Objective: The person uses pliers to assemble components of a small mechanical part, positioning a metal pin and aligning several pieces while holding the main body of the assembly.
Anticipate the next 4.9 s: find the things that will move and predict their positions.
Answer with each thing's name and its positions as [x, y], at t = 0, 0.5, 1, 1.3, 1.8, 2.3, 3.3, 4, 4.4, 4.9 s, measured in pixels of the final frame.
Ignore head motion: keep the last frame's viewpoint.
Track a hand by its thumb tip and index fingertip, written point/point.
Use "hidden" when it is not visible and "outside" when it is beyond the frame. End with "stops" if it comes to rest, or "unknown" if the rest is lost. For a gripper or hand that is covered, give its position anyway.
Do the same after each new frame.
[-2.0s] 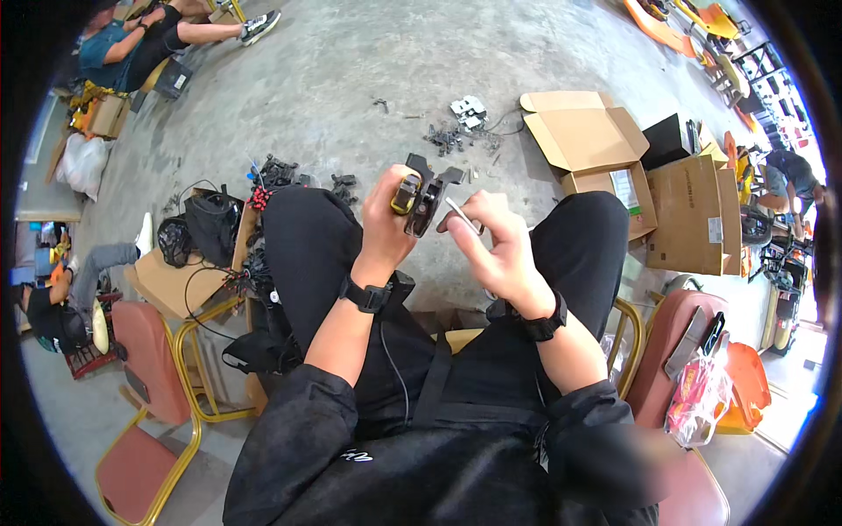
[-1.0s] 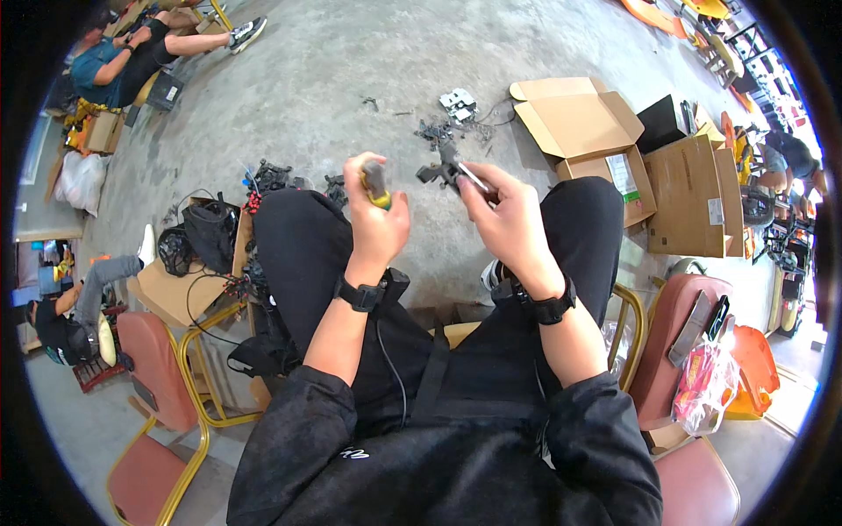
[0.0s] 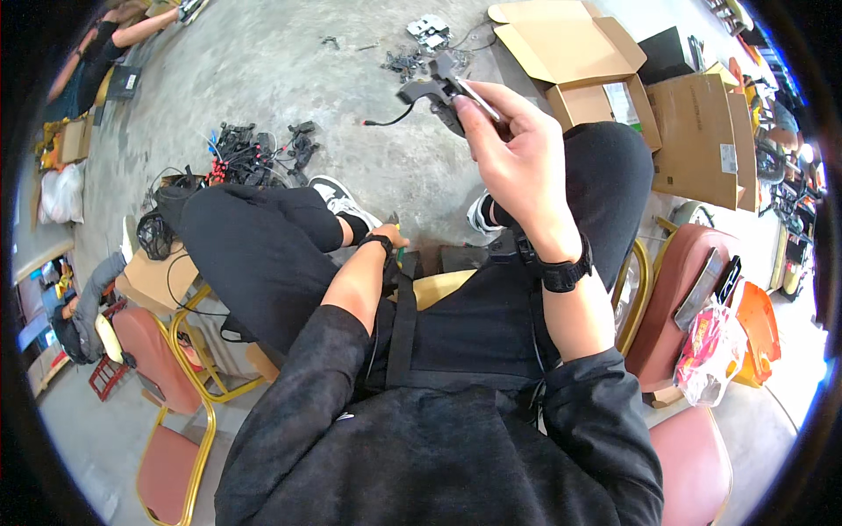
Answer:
green and yellow pliers: [396, 239] [403, 256] [389, 251] stops
black lever housing with cable: [445, 97] [436, 100] [448, 105] [414, 131] [387, 151] [382, 149] stops
silver hex key: [479, 101] [468, 105] [487, 101] [450, 118] [420, 130] [413, 129] stops
left hand: [408, 245]/[389, 243] [414, 247]/[397, 237] [382, 189]/[368, 208] [385, 165]/[384, 149] [376, 160]/[373, 139] [378, 161]/[369, 145] [369, 163]/[355, 140] stops
right hand: [462, 107]/[462, 88] [449, 116]/[450, 98] [465, 101]/[456, 103] [429, 124]/[425, 132] [400, 141]/[399, 147] [394, 143]/[392, 146] [389, 147]/[391, 146] [388, 148]/[392, 148] [389, 149]/[394, 151] [390, 146]/[397, 145]

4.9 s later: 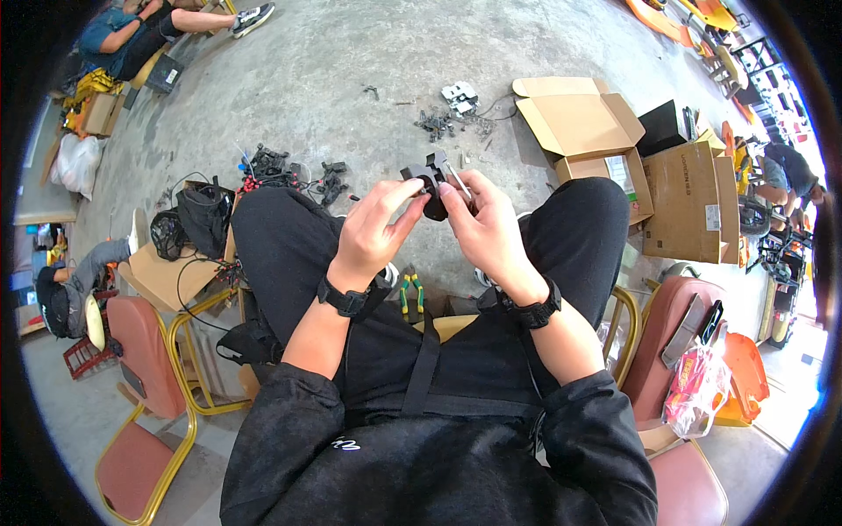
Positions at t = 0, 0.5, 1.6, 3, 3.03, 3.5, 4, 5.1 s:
black lever housing with cable: [432, 191] [430, 189] [424, 180] [407, 176] [408, 177] [442, 199] [476, 199] [501, 214]
silver hex key: [458, 181] [456, 186] [464, 184] [436, 223] [437, 222] [459, 218] [505, 223] [550, 207]
left hand: [426, 201]/[420, 181] [424, 196]/[412, 188] [407, 182]/[412, 172] [392, 159]/[412, 155] [394, 160]/[414, 157] [418, 185]/[439, 185] [465, 221]/[476, 224] [440, 177]/[436, 178]
right hand: [442, 192]/[445, 192] [438, 194]/[442, 190] [436, 191]/[436, 182] [414, 219]/[418, 186] [416, 214]/[423, 178] [437, 215]/[451, 179] [476, 218]/[489, 186] [513, 239]/[520, 195]

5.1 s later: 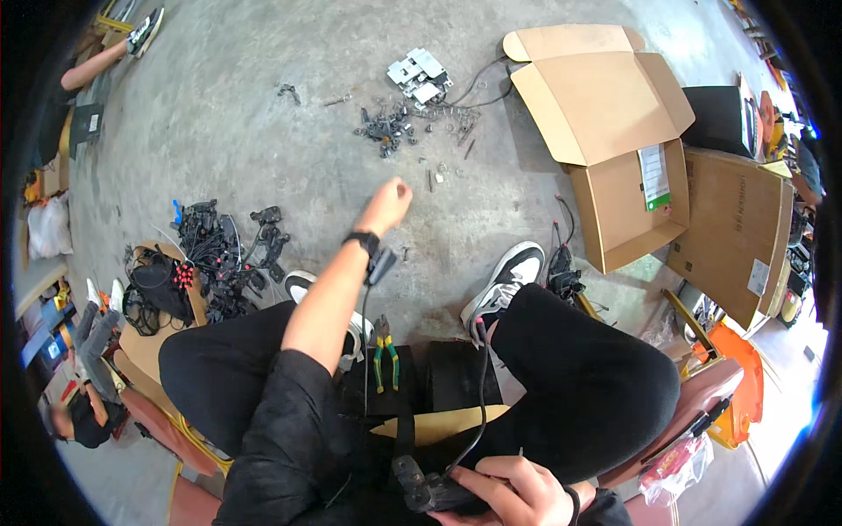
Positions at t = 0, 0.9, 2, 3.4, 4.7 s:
black lever housing with cable: [437, 490] hidden [560, 463] [436, 454] [396, 477]
silver hex key: [520, 455] hidden [568, 498] [447, 464] [412, 487]
small metal spring: hidden hidden hidden [373, 460] [339, 455]
left hand: [408, 191]/[404, 192] [420, 129]/[415, 118] [264, 325]/[286, 311] [359, 465]/[368, 437] [339, 446]/[332, 436]
right hand: [450, 511]/[467, 473] [503, 506]/[487, 464] [516, 506]/[555, 434] [377, 457]/[411, 440] [350, 479]/[371, 463]

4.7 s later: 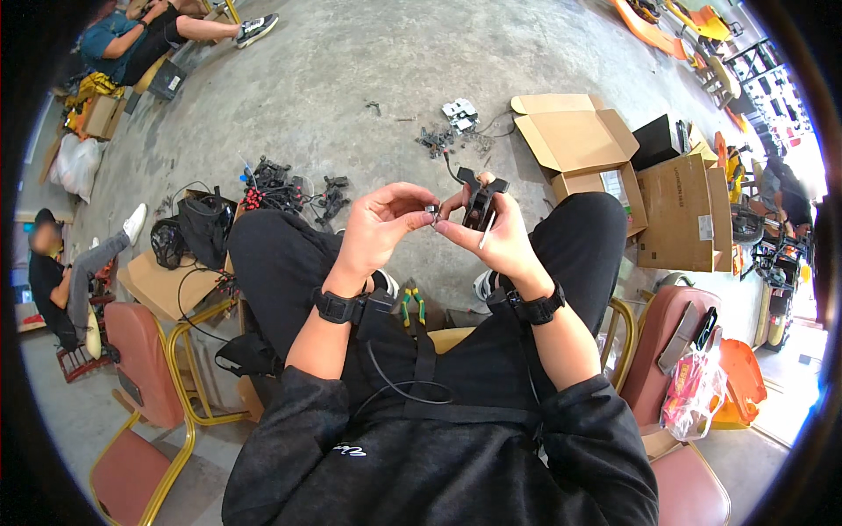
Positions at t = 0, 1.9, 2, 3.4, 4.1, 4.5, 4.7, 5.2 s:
black lever housing with cable: [480, 204] [485, 199] [485, 199] [497, 191] [487, 185] [480, 187] stops
silver hex key: [487, 231] [484, 231] [485, 231] [509, 225] [505, 215] stops
right hand: [439, 227]/[461, 204] [449, 210]/[472, 187] [448, 210]/[472, 187] [452, 209]/[478, 199] [451, 208]/[466, 192] [449, 210]/[465, 197] [442, 214]/[459, 199] [450, 208]/[465, 198]

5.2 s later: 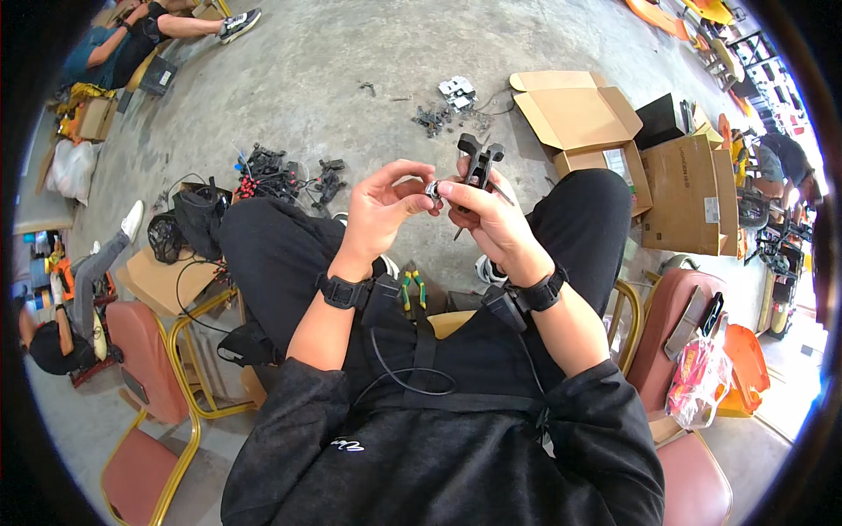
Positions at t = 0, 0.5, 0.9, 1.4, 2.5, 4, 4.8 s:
black lever housing with cable: [478, 164] [481, 162] [443, 206] [441, 215] [439, 218] [449, 192] [446, 192]
silver hex key: [501, 191] [501, 191] [471, 212] [470, 217] [468, 221] [456, 219] [450, 223]
small metal spring: [433, 191] [425, 176] [422, 193] [429, 209] [430, 209] hidden hidden
left hand: [431, 199]/[432, 176] [417, 184]/[419, 168] [406, 191]/[409, 178] [410, 200]/[419, 204] [401, 210]/[420, 205] [432, 202]/[429, 182] [427, 201]/[429, 182]
right hand: [446, 188]/[462, 177] [445, 180]/[459, 168] [429, 245]/[414, 219] [436, 243]/[430, 230] [433, 247]/[422, 228] [425, 217]/[442, 186] [427, 215]/[450, 176]

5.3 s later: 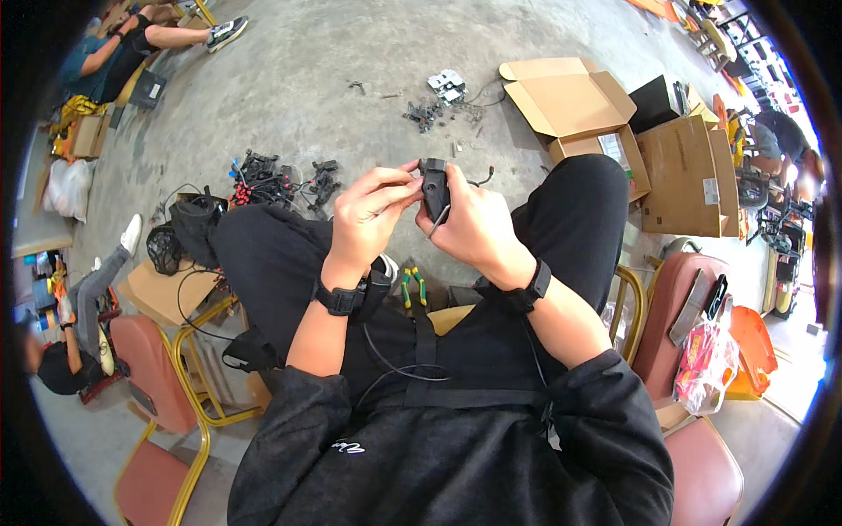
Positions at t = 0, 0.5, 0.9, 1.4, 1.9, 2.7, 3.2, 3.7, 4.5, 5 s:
black lever housing with cable: [435, 189] [433, 188] [490, 148] [531, 185] [549, 213] [556, 195] [549, 194] [548, 192] [545, 188] [544, 207]
silver hex key: [438, 221] [435, 221] [496, 177] [550, 216] [559, 218] hidden hidden hidden hidden hidden
left hand: [414, 194]/[422, 183] [417, 195]/[424, 179] [390, 166]/[389, 154] [428, 216]/[419, 211] [436, 211]/[426, 205] [426, 218]/[423, 213] [425, 219]/[423, 214] [426, 218]/[424, 214] [433, 219]/[431, 216] [421, 223]/[416, 224]
right hand: [424, 212]/[449, 167] [424, 211]/[446, 163] [460, 175]/[484, 146] [505, 207]/[512, 176] [521, 242]/[516, 192] [529, 221]/[524, 174] [525, 217]/[520, 175] unknown

